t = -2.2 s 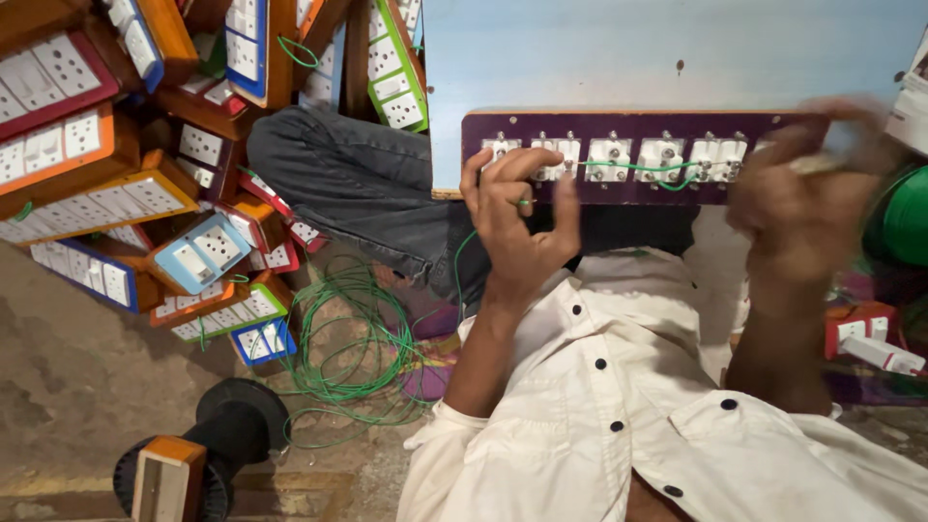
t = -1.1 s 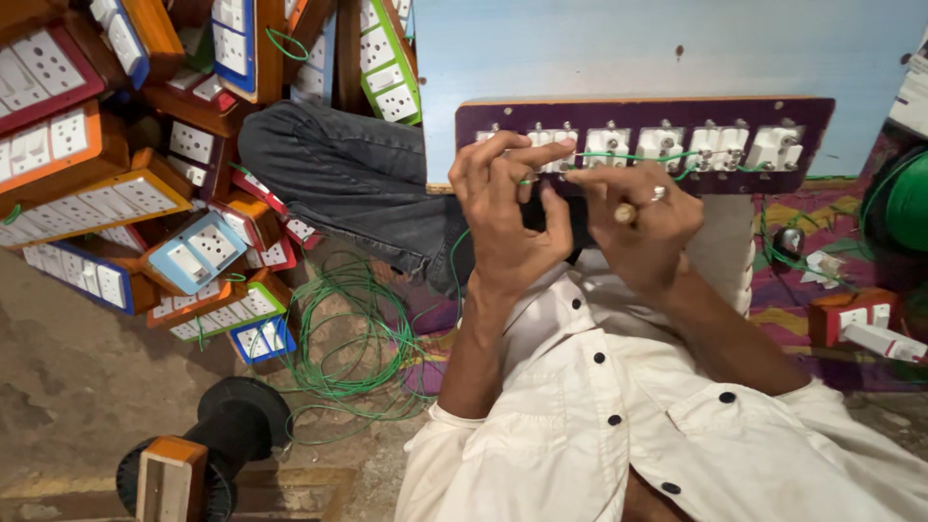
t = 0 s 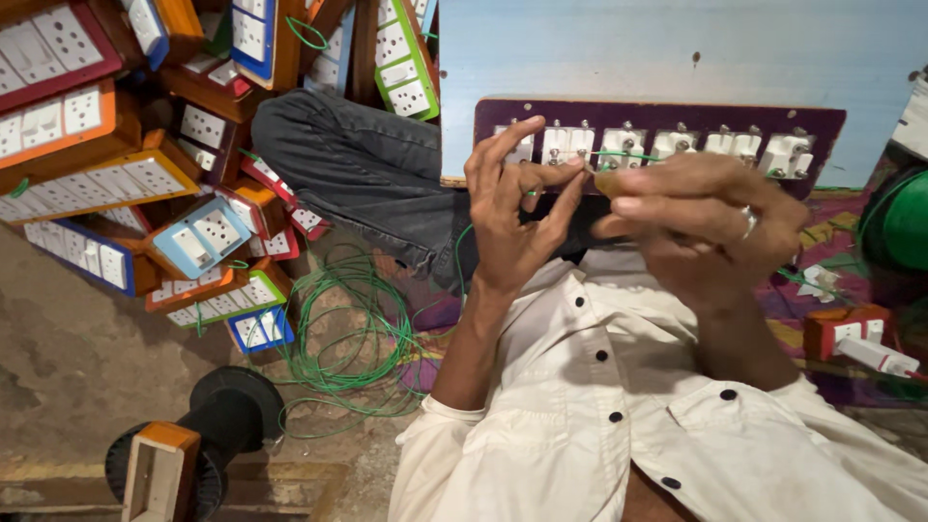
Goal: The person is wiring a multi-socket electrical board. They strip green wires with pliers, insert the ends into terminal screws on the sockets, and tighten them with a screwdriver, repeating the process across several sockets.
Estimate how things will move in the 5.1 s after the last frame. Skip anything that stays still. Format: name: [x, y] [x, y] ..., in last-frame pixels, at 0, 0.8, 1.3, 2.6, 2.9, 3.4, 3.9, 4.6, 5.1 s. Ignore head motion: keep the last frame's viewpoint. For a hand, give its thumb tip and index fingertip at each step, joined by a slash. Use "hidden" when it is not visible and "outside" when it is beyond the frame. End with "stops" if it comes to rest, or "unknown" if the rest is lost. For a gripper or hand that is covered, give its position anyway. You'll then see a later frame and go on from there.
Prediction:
yellow-handled screwdriver: [609, 183] [605, 184] [598, 170] [585, 200] [581, 186] [579, 187] [578, 188] [602, 129] [618, 89]
left hand: [580, 176]/[564, 169] [577, 176]/[534, 183] [560, 165]/[522, 184] [540, 220]/[520, 215] [529, 196]/[529, 177] [548, 214]/[536, 165] [556, 188]/[547, 161] [573, 187]/[536, 169] [562, 168]/[538, 164]
right hand: [619, 208]/[609, 208] [607, 217]/[608, 198] [595, 184]/[631, 151] [569, 228]/[553, 220] [580, 213]/[565, 203] [573, 202]/[556, 221] [579, 193]/[562, 203] [577, 219]/[574, 203] unknown

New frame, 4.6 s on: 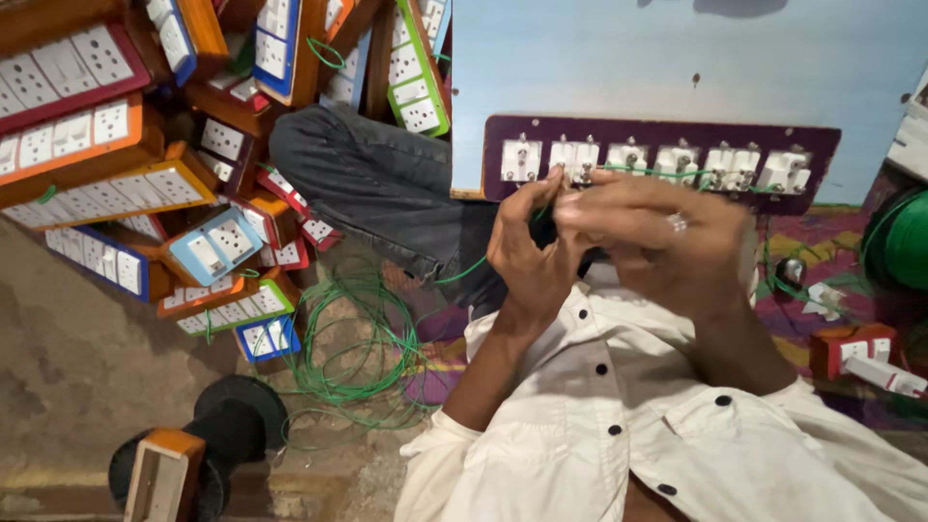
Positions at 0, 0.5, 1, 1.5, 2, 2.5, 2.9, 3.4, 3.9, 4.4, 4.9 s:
yellow-handled screwdriver: [603, 145] [618, 108] [618, 108] [618, 108] [618, 108] [618, 108] [618, 108] [618, 108] [618, 108] [618, 108] [594, 171]
blue-handled wire stripper pliers: hidden hidden hidden [531, 256] [549, 244] [564, 274] [603, 260] [605, 211] [627, 209] [672, 12] hidden
short green wire piece: hidden hidden hidden hidden [521, 185] [521, 185] [521, 185] [550, 193] [533, 188] [543, 188] [543, 188]
left hand: [575, 200]/[540, 183] [565, 182]/[542, 178] [497, 194]/[504, 168] [504, 208]/[474, 203] [500, 222]/[463, 219] [530, 266]/[494, 284] [498, 211]/[457, 248] [556, 197]/[524, 212] [579, 183]/[523, 200] [508, 186]/[473, 202] [514, 177]/[468, 189]

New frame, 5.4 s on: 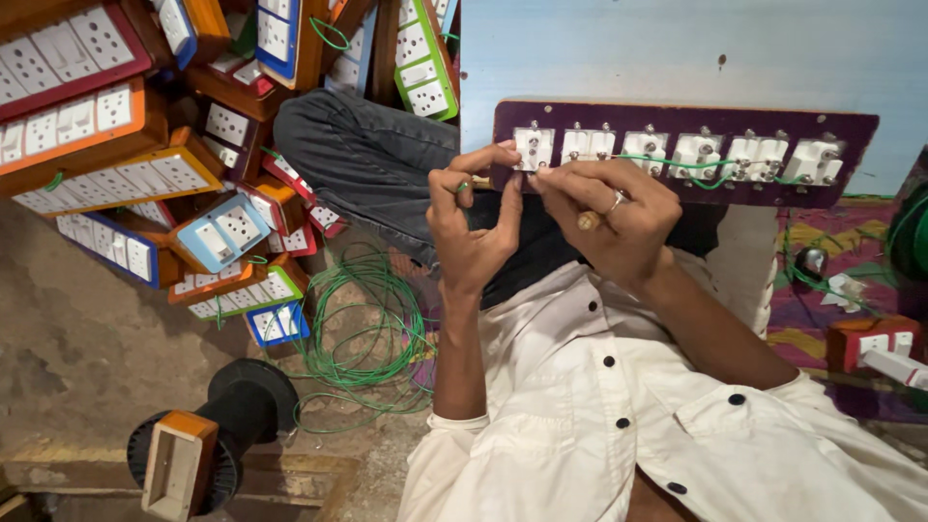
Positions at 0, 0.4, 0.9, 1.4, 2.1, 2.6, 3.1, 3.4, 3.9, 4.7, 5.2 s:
yellow-handled screwdriver: [589, 220] [571, 215] [567, 183] [589, 167] [536, 178] [522, 218] outside outside [903, 219] [910, 208] [913, 211]
long coiled green wire: [361, 320] [359, 319] [356, 322] [350, 323] [353, 321] [358, 319] [402, 330] [439, 303] [442, 292] [452, 293] [459, 292]
left hand: [521, 173]/[479, 183] [516, 171]/[474, 186] [505, 181]/[472, 182] [538, 178]/[479, 175] [522, 172]/[480, 182] [527, 172]/[506, 163] [801, 216]/[770, 198] [847, 186]/[840, 158] [835, 186]/[833, 167] [779, 222]/[813, 189] [790, 210]/[824, 183]
right hand: [539, 182]/[550, 170] [533, 185]/[538, 168] [518, 178]/[530, 144] [579, 179]/[619, 167] [537, 207]/[517, 198] [525, 215]/[531, 191] outside outside [915, 246]/[917, 235] outside outside

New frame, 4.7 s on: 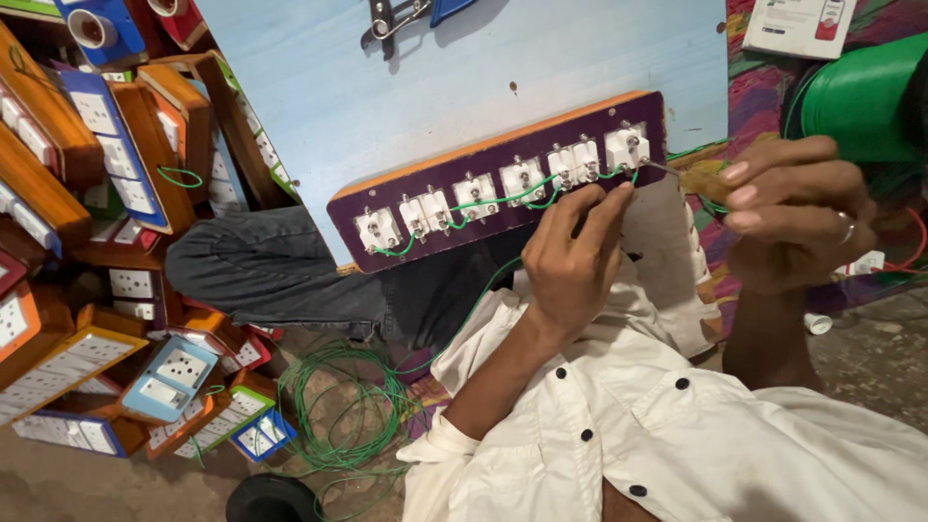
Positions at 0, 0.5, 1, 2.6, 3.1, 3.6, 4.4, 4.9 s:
yellow-handled screwdriver: [705, 178] [707, 181] [719, 173] [438, 159] stops
blue-handled wire stripper pliers: [420, 13] [420, 13] [420, 13] [420, 13] [502, 137] [571, 242] [597, 266] [673, 236]
long coiled green wire: [339, 406] [342, 404] [337, 406] [316, 428] [307, 434] [308, 441] [318, 434] [311, 440]
left hand: [619, 216]/[624, 185] [621, 204]/[628, 178] [631, 184]/[639, 155] [645, 186]/[637, 165] [612, 235]/[597, 198] [514, 237]/[498, 226] [555, 283]/[523, 307] [553, 235]/[535, 240]
right hand: [726, 228]/[741, 212] [725, 221]/[733, 208] [708, 214]/[754, 183] unknown

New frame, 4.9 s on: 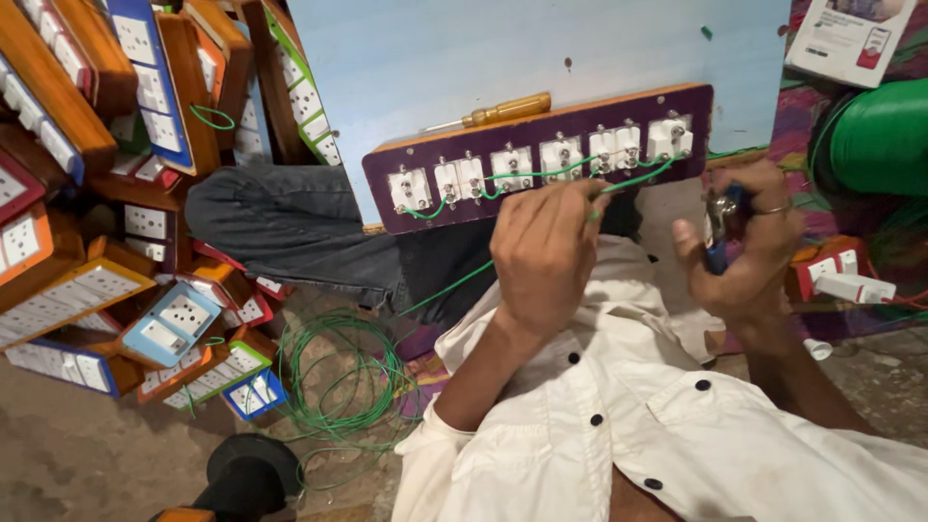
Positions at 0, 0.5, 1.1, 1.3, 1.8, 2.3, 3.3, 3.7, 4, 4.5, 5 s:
yellow-handled screwdriver: [496, 113] [496, 113] [496, 113] [496, 113] [496, 113] [496, 113] [634, 179] [635, 179] [769, 182] [674, 216] [660, 211]
blue-handled wire stripper pliers: [719, 223] [763, 196] [758, 202] [764, 200] [769, 173] [696, 127] [538, 25] stops
short green wire piece: [638, 178] [682, 197] [709, 166] [709, 164] [691, 167] [640, 186] [640, 186] [640, 186] [640, 186] [627, 175] [621, 172]
left hand: [613, 198]/[595, 199] [670, 159]/[667, 157] [701, 184]/[656, 181] [708, 182]/[667, 170] [739, 189]/[687, 174] [601, 178]/[565, 198] [590, 179]/[574, 172] [593, 183]/[572, 176] [599, 160]/[580, 153] [547, 215]/[544, 206] [555, 216]/[558, 189]
right hand: [681, 213]/[722, 192] [717, 190]/[774, 140] [720, 196]/[765, 141] [723, 196]/[762, 164] [735, 205]/[711, 191] unknown

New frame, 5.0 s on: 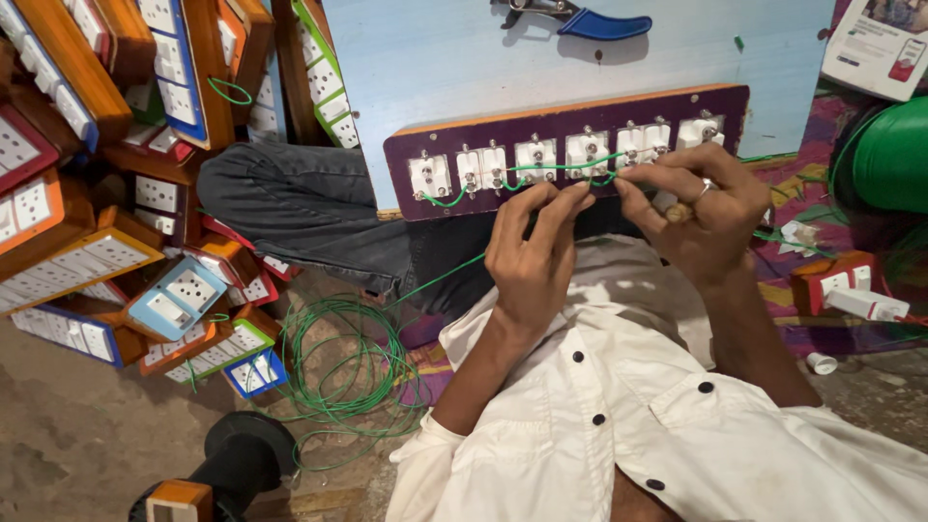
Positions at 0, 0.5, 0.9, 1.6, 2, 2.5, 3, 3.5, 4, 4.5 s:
yellow-handled screwdriver: [677, 213] [682, 212] [672, 205] [706, 182] [670, 183] [654, 199] [634, 218] [745, 64] hidden hidden
blue-handled wire stripper pliers: [571, 17] [571, 17] [571, 17] [571, 17] [571, 17] [571, 17] [571, 17] [571, 17] [571, 2] outside
long coiled green wire: [345, 360] [345, 358] [344, 358] [336, 367] [330, 362] [324, 368] [323, 364] [326, 369] [319, 379] [321, 381]
short green wire piece: [645, 171] [645, 171] [635, 168] [650, 191] stops
left hand: [571, 212]/[578, 184] [569, 211]/[590, 176] [582, 193]/[594, 160] [617, 184]/[594, 164] [610, 180]/[599, 152] [596, 197]/[610, 158] [602, 186]/[603, 156] [559, 217]/[546, 207] [550, 203]/[547, 177] [547, 201]/[544, 178]
right hand: [621, 181]/[635, 169] [628, 171]/[637, 161] [617, 167]/[629, 160] [699, 185]/[758, 161] [690, 211]/[690, 224] [668, 225]/[689, 220] [681, 209]/[683, 189] [797, 46]/[856, 33] unknown

